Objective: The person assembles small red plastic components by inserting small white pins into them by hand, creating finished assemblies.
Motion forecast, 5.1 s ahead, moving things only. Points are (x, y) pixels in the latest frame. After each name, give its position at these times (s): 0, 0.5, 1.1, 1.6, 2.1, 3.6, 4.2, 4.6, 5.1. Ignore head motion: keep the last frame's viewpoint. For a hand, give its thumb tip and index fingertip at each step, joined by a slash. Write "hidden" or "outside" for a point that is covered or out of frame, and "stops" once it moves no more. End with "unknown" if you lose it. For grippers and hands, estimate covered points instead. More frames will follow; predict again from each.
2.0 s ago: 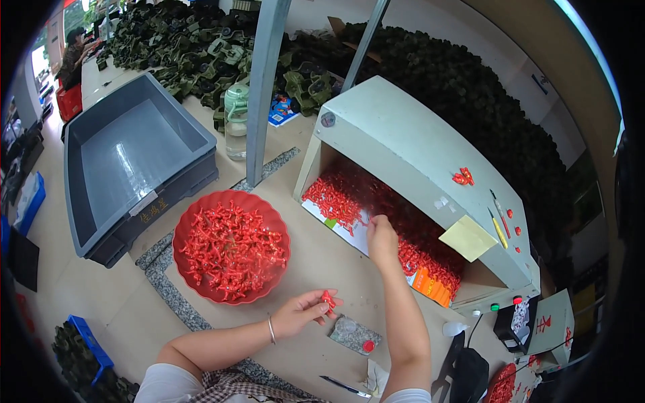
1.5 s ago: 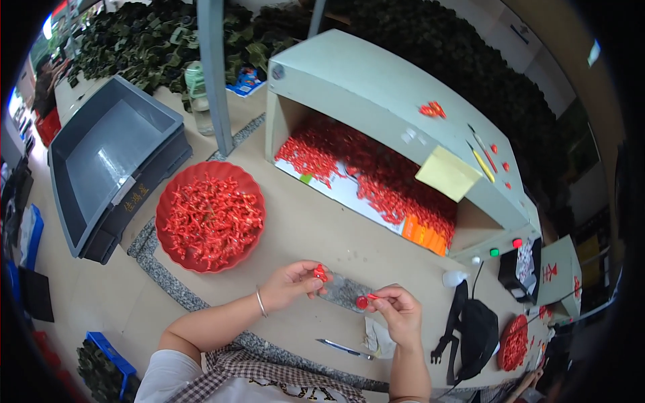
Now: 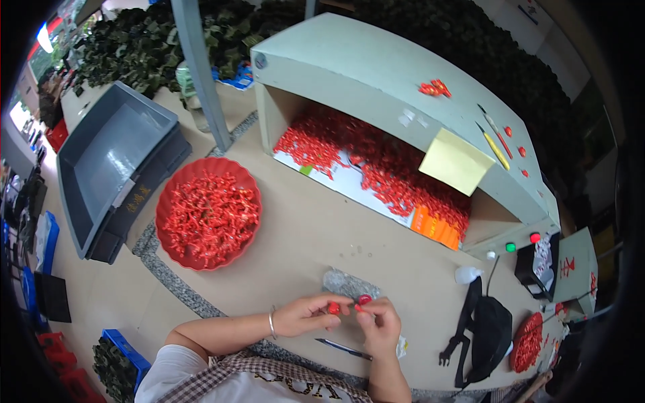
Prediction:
small red plastic limb piece: (358, 307) (354, 315) (344, 314) (357, 316) (376, 304) (381, 302) (349, 320) (345, 320) (343, 322)
right hand: (354, 314)/(361, 310) (360, 315)/(357, 314) (339, 321)/(347, 306) (366, 308)/(360, 320) (382, 297)/(379, 309) (390, 296)/(385, 308) (350, 322)/(357, 324) (343, 322)/(352, 321) (337, 326)/(348, 323)

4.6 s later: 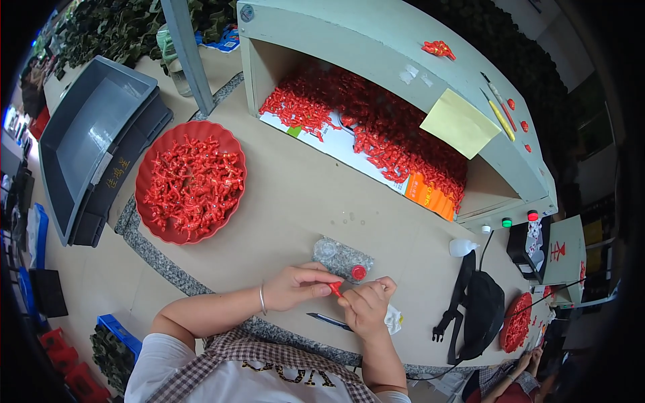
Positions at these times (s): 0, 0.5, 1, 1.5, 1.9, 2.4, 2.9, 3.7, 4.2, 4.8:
right hand: (336, 297)/(346, 295) (330, 301)/(341, 297) (327, 300)/(339, 296) (330, 297)/(342, 292) (330, 295)/(341, 290) (330, 293)/(341, 290) (333, 293)/(343, 290) (332, 291)/(342, 288) (351, 285)/(356, 284) (429, 184)/(432, 181)

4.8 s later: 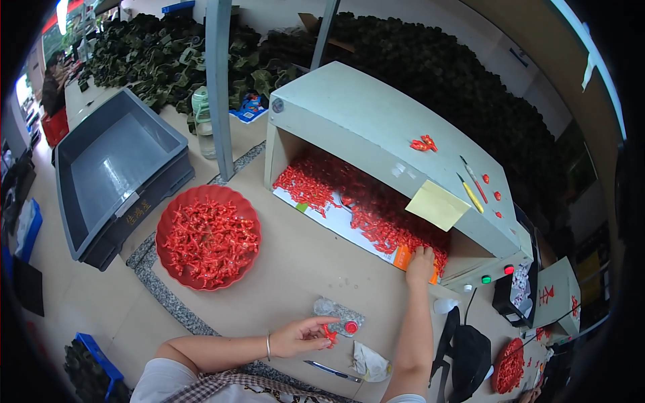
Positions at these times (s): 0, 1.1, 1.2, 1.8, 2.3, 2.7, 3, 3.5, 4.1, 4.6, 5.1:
red plastic figure body: (330, 335) (316, 353) (317, 353) (319, 352) (325, 343) (324, 341) (324, 340) stops
small red plastic limb piece: hidden (334, 355) (334, 355) (335, 351) (361, 337) (354, 336) (354, 335) (355, 335) (358, 338) (337, 341) (335, 342)
left hand: (324, 340)/(337, 320) (327, 351)/(331, 353) (327, 350)/(331, 352) (329, 346)/(330, 350) (325, 340)/(336, 332) (324, 338)/(334, 331) (325, 337)/(334, 331) (323, 336)/(334, 327) (323, 333)/(331, 325) (322, 337)/(332, 329) (323, 340)/(330, 333)
right hand: (415, 253)/(418, 251) (328, 357)/(336, 349) (328, 357)/(337, 350) (333, 354)/(339, 348) (357, 340)/(365, 335) (353, 339)/(359, 333) (353, 339)/(359, 333) (353, 339)/(359, 333) (361, 339)/(361, 339) (332, 342)/(340, 339) (330, 342)/(336, 339)

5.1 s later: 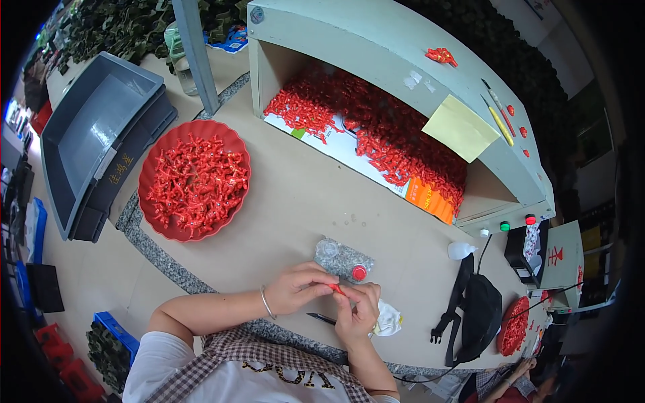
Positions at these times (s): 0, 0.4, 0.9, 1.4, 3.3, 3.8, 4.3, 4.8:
red plastic figure body: (334, 287) (333, 289) (332, 286) (332, 285) (328, 299) (332, 282) (330, 283) (229, 185)
left hand: (327, 290)/(335, 281) (327, 291)/(334, 283) (327, 290)/(334, 280) (328, 289)/(335, 279) (324, 292)/(347, 268) (326, 288)/(338, 274) (327, 290)/(338, 275) (224, 198)/(226, 176)
right hand: (336, 292)/(342, 289) (334, 293)/(340, 290) (333, 291)/(341, 289) (334, 290)/(340, 289) (343, 293)/(341, 280) (342, 290)/(347, 283) (339, 291)/(345, 287) (357, 286)/(358, 280)

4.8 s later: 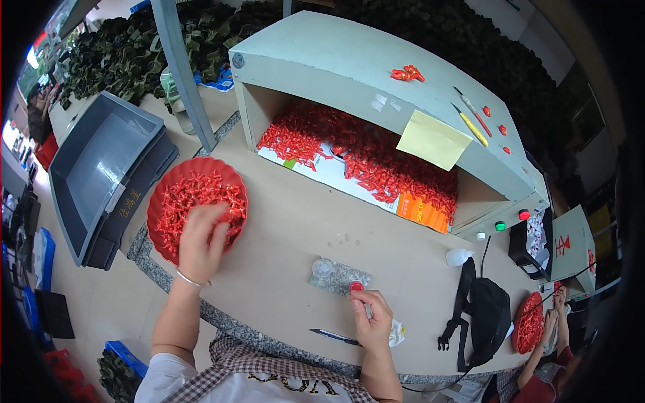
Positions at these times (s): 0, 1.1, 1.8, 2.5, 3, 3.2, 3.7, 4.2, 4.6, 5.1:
red plastic figure body: hidden (324, 187) (295, 237) (302, 262) (309, 308) (297, 309) (275, 312) (278, 310) stops
small red plastic limb piece: hidden hidden hidden (351, 263) (330, 311) (315, 311) (292, 312) (295, 311) (296, 305) (295, 305)
slim craft knife: (338, 337) (338, 337) (338, 337) (338, 337) (338, 337) (338, 337) (343, 335) (319, 325) (312, 318) (310, 318)
left hand: (224, 226)/(224, 206) (315, 187)/(327, 183) (287, 237)/(297, 227) (312, 272)/(321, 260) (324, 316)/(335, 305) (311, 317)/(317, 309) (289, 316)/(291, 312) (290, 313)/(291, 308) (293, 307)/(287, 307) unknown
right hand: (355, 299)/(355, 294) (385, 294)/(386, 288) (318, 172)/(318, 164) (354, 266)/(349, 259) (336, 314)/(330, 311) (336, 324)/(335, 317) (349, 342)/(349, 330) (321, 340)/(323, 321) stops

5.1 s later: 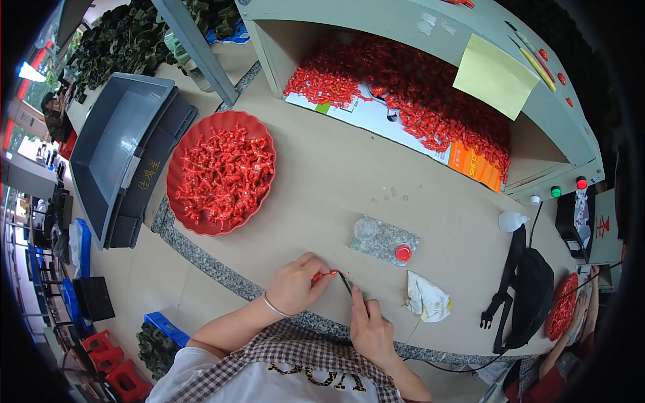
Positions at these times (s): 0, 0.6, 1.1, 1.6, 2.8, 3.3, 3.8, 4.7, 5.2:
red plastic figure body: (317, 277) (318, 278) (307, 269) (331, 275) hidden (344, 273) (356, 266) (360, 271) (361, 271)
small red plastic limb piece: (333, 272) (333, 272) (326, 271) (353, 283) hidden (388, 282) (414, 258) stops
slim craft knife: (349, 287) (346, 286) (356, 292) hidden hidden (373, 306) stops
right hand: (354, 313)/(358, 289) (353, 313)/(354, 288) (363, 309)/(367, 290) (347, 290)/(348, 274) (364, 289)/(364, 279) (393, 284)/(389, 287) (421, 254)/(422, 266) stops

